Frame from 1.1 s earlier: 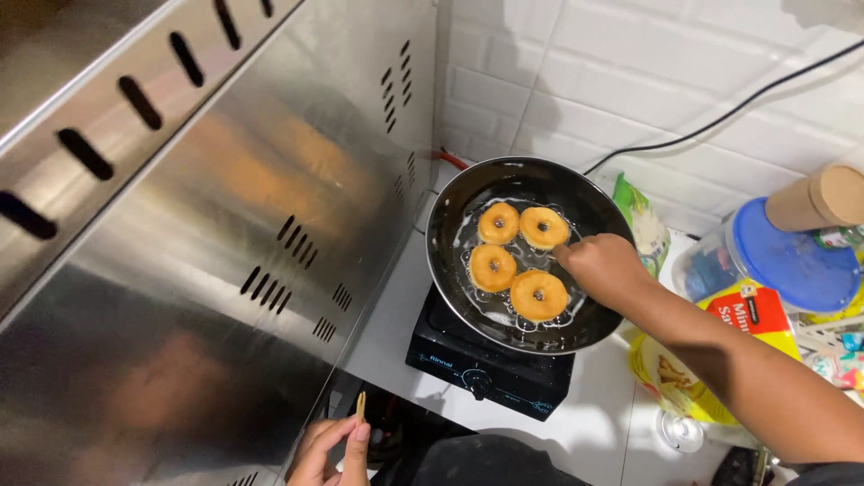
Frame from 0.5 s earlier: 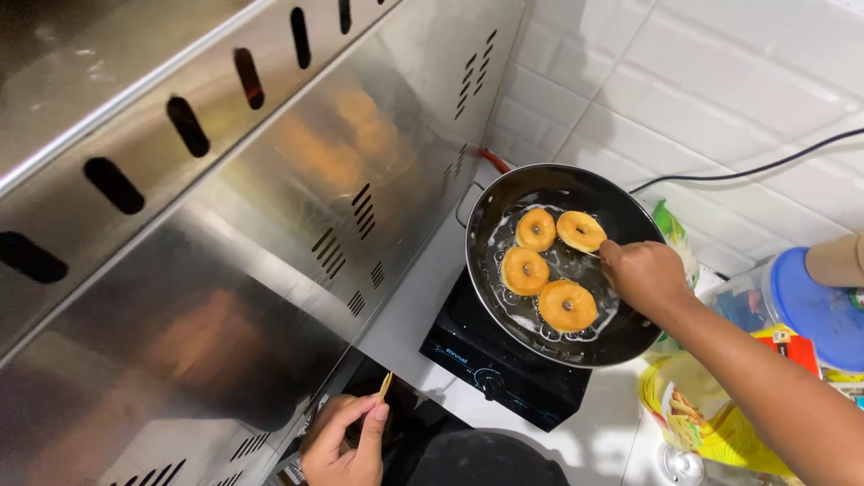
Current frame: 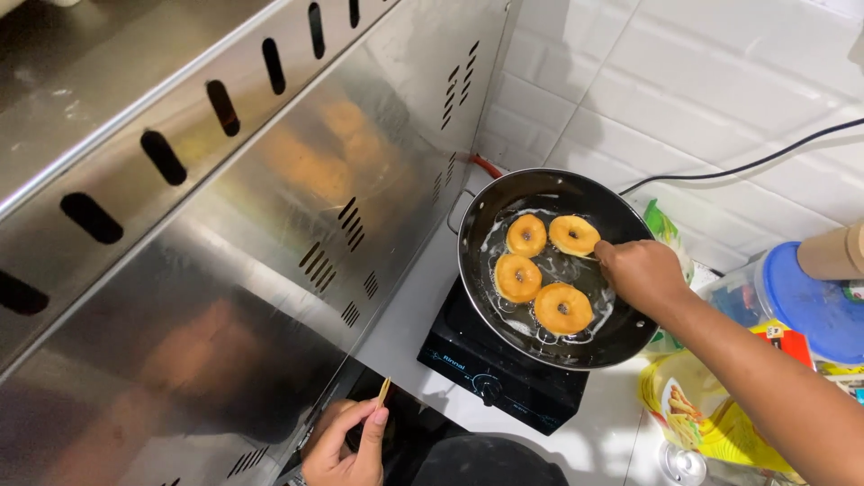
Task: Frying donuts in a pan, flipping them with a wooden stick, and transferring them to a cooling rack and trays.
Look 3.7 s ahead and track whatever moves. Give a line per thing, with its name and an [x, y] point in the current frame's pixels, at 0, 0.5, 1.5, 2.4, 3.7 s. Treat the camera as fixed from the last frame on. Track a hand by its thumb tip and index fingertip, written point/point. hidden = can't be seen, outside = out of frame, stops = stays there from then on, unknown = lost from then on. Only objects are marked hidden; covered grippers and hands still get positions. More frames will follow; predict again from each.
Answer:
wooden stick: [382, 393] [396, 383] [389, 381] [386, 368] [415, 358]
wooden stick: [590, 252] [540, 263] [562, 229] [535, 227] [578, 219]
small golden ring donut: [527, 235] [527, 235] [543, 227] [525, 225] [560, 205]
golden ring donut: [574, 235] [580, 253] stops
left hand: [383, 404]/[380, 398] [397, 397]/[395, 392] [387, 394]/[386, 391] [385, 385]/[386, 379] [412, 373]/[414, 366]
right hand: [628, 268]/[623, 270] [575, 262]/[577, 280] [588, 236]/[573, 229] [563, 228]/[558, 237] [583, 228]/[582, 230]

